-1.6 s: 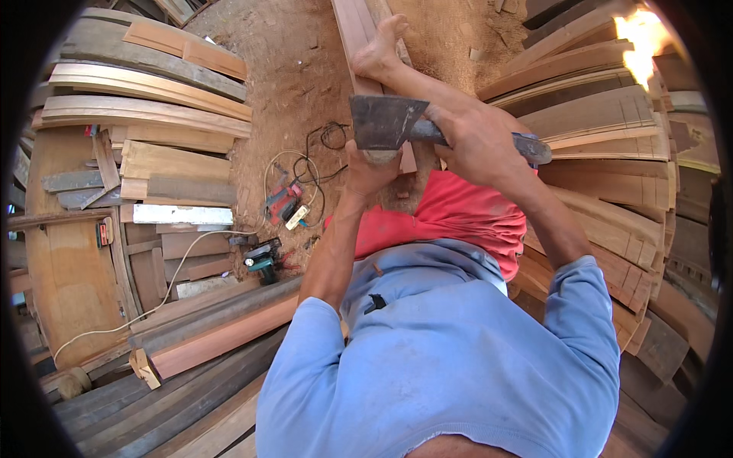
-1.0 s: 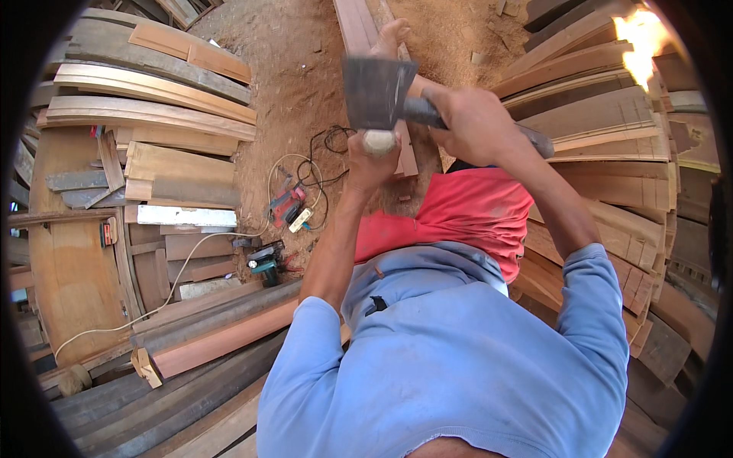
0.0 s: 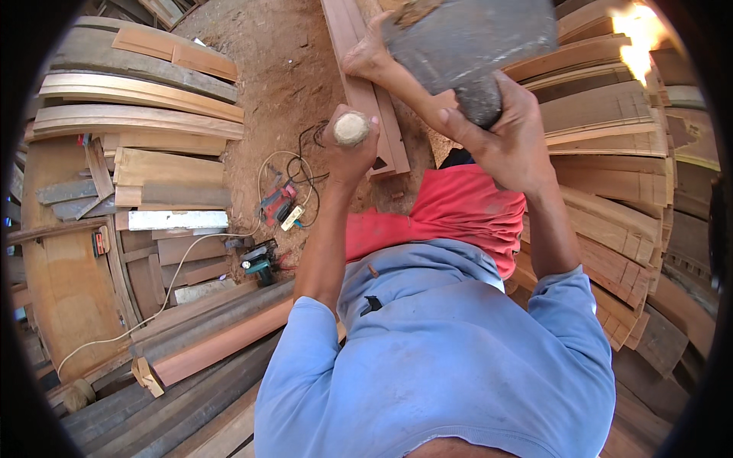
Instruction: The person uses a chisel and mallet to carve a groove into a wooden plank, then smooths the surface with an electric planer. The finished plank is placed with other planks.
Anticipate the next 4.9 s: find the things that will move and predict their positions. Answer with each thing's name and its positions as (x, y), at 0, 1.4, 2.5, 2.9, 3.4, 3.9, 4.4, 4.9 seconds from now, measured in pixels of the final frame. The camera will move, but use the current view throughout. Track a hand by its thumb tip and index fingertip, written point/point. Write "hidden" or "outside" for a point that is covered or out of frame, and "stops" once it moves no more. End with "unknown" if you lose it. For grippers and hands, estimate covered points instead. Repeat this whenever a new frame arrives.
hatchet with dark handle: (474, 76) (655, 147) (616, 126) (477, 125) (509, 51) (508, 57) (448, 88) (487, 71)
chisel with mushroomed handle: (352, 131) (368, 134) (370, 133) (383, 142) (385, 129) (378, 130) (355, 139) (372, 130)
left hand: (374, 121)/(362, 125) (389, 126)/(376, 130) (395, 124)/(382, 126) (405, 135)/(392, 130) (406, 129)/(395, 125) (400, 128)/(389, 128) (379, 131)/(368, 136) (396, 124)/(386, 123)
right hand: (450, 113)/(448, 79) (587, 88)/(597, 87) (531, 92)/(547, 92) (441, 136)/(451, 123) outside outside/(475, 15) (440, 128)/(441, 98) (459, 101)/(464, 58)

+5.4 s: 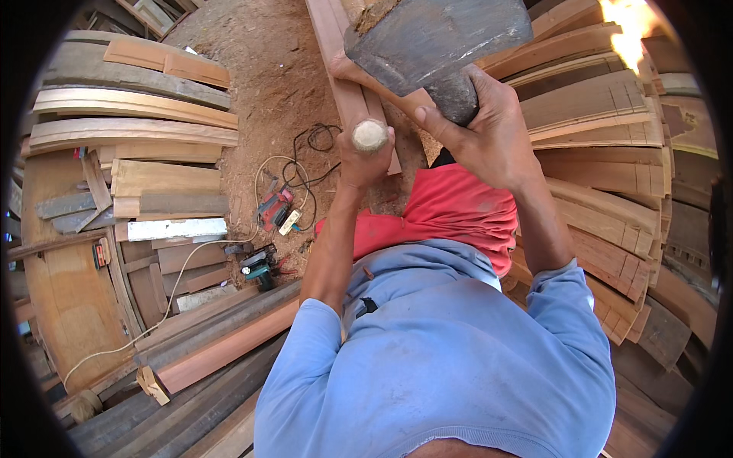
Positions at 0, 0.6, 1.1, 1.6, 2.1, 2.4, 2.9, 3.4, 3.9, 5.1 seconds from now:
hatchet with dark handle: (449, 78) (421, 97) (441, 89) (408, 127) (405, 109) (471, 33) (404, 103) (429, 89) (403, 109) (471, 93)
chisel with mushroomed handle: (369, 137) (366, 139) (364, 136) (368, 149) (369, 134) (370, 129) (355, 144) (369, 145) (372, 146) (349, 140)
left hand: (390, 129)/(381, 128) (394, 131)/(377, 129) (387, 125)/(376, 126) (391, 131)/(380, 125) (392, 124)/(383, 124) (390, 126)/(381, 124) (378, 136)/(368, 135) (392, 137)/(380, 129) (395, 141)/(382, 135) (372, 132)/(359, 134)
right hand: (427, 108)/(428, 76) (416, 125)/(417, 99) (429, 124)/(427, 82) (424, 143)/(417, 114) (426, 130)/(434, 104) (408, 5)/outside (416, 141)/(410, 104) (425, 126)/(429, 92) (419, 133)/(414, 107) (426, 120)/(436, 90)

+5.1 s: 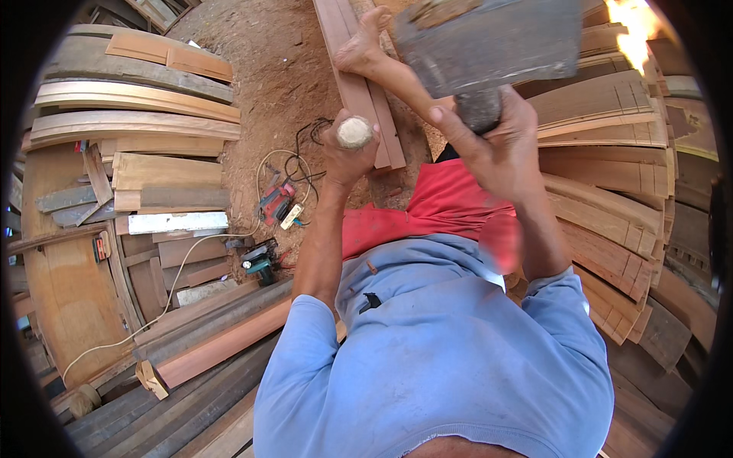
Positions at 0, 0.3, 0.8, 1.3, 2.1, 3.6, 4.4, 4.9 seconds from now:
hatchet with dark handle: (481, 86) (405, 125) (422, 102) (409, 113) (509, 140) (527, 143) stops
chisel with mushroomed handle: (354, 133) (358, 146) (359, 144) (359, 156) (489, 174) (511, 169) stops
long reddish wooden plank: (341, 37) (341, 37) (341, 37) (341, 37) (342, 52) (360, 57) (357, 55) (351, 27)
left hand: (378, 125)/(364, 127) (385, 137)/(370, 134) (382, 137)/(369, 133) (377, 152)/(365, 150) (362, 142)/(344, 141) (386, 183)/(352, 139) (374, 147)/(352, 138) (384, 149)/(346, 124)
right hand: (436, 112)/(446, 82) (422, 143)/(420, 119) (416, 126)/(417, 99) (418, 148)/(421, 124) (491, 155)/(492, 152) (518, 152)/(514, 156) stops

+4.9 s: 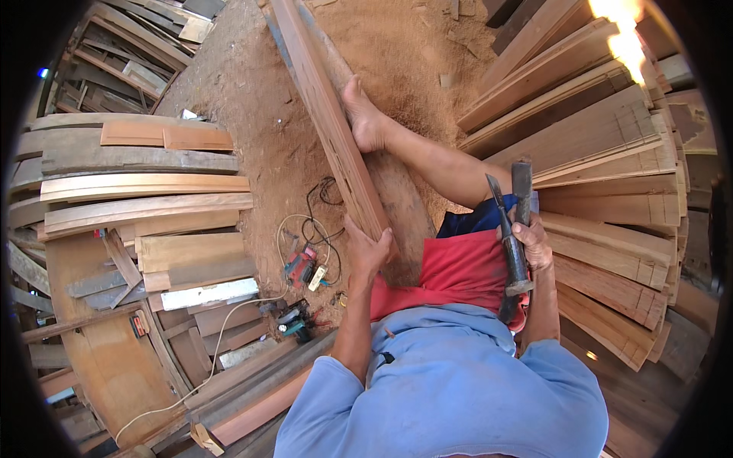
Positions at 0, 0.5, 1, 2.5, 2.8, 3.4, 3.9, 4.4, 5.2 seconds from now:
hatchet with dark handle: (522, 206) (520, 206) (518, 211) (304, 405) (286, 423) (467, 218) (469, 251) (460, 237) hidden
chisel with mushroomed handle: (508, 238) (505, 235) (505, 238) (333, 358) (332, 378) (473, 223) (465, 250) hidden hidden
long reddish wooden plank: (324, 114) (312, 135) (331, 132) (312, 179) (312, 179) (312, 179) (327, 132) (320, 122) (331, 100)
left hand: (387, 229)/(346, 210) (349, 239)/(341, 228) (366, 228)/(363, 220) (304, 349)/(303, 333) (291, 385)/(275, 354) (353, 291)/(349, 270) (377, 228)/(363, 225) (388, 237)/(370, 225) (388, 232)/(384, 219)
right hand: (514, 225)/(512, 221) (511, 225)/(506, 224) (509, 224)/(507, 223) (346, 370)/(333, 346) (306, 382)/(290, 366) (466, 210)/(474, 205) (462, 222)/(462, 211) (394, 200)/(399, 187) (370, 159)/(387, 127)

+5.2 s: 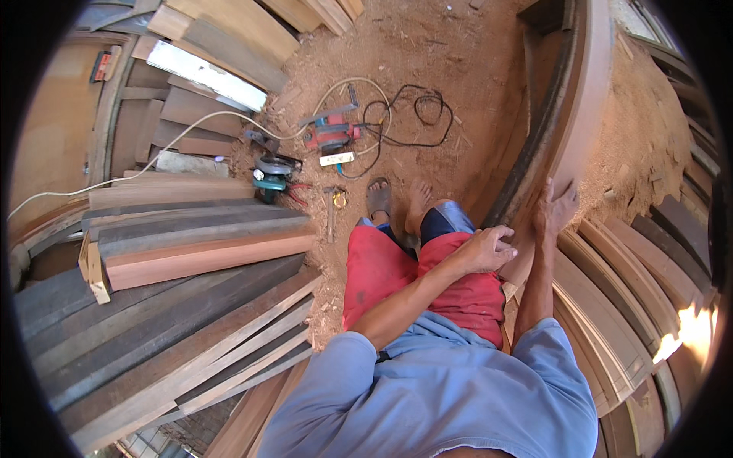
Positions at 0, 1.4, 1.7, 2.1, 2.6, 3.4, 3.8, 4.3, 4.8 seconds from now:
red electric planer: (332, 129) (332, 129) (332, 129) (332, 129) (340, 137) (381, 135) (417, 164) (528, 251) (534, 338)
left hand: (513, 252)/(508, 230) (383, 208)/(382, 209) (366, 204)/(361, 205) (359, 179)/(349, 173) (312, 150)/(312, 139) (354, 154)/(363, 140) (391, 131)/(406, 107) (423, 157)/(421, 122) (526, 217)/(528, 164)
right hand: (547, 179)/(577, 181) (543, 197)/(572, 197) (538, 193)/(568, 194) (547, 202)/(576, 204) (563, 213)/(592, 217) (373, 157)/(385, 123) (397, 163)/(419, 146) (500, 301)/(516, 268) (525, 344)/(518, 343)

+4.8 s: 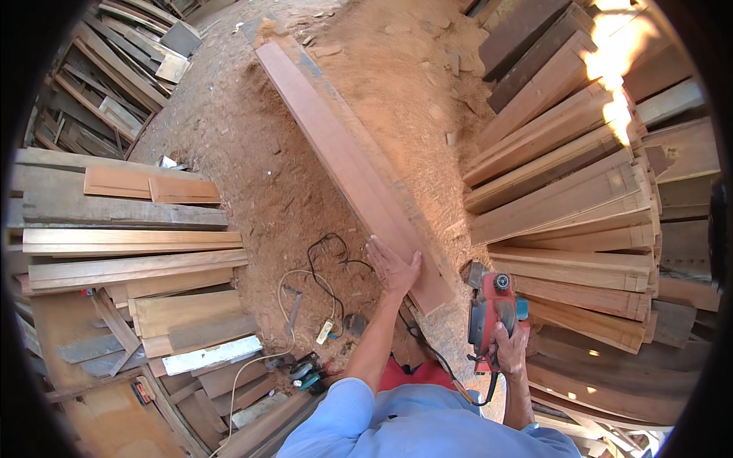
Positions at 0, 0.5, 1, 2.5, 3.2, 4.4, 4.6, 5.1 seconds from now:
red electric planer: (495, 315) (483, 287) (436, 311) (384, 237) (363, 199) (328, 153) (323, 146) (313, 129)
left hand: (416, 254)/(372, 237) (400, 238)/(355, 218) (359, 289)/(351, 284) (386, 351)/(382, 341) (355, 328)/(353, 331) (322, 263)/(339, 275) (373, 253)/(379, 255) (383, 217)/(370, 210)
right hand: (494, 325)/(496, 326) (484, 315)/(484, 306) (443, 340)/(447, 334) (387, 248)/(395, 251) (359, 201)/(371, 210) (322, 149)/(341, 165) (315, 141)/(336, 159) (305, 121)/(321, 137)

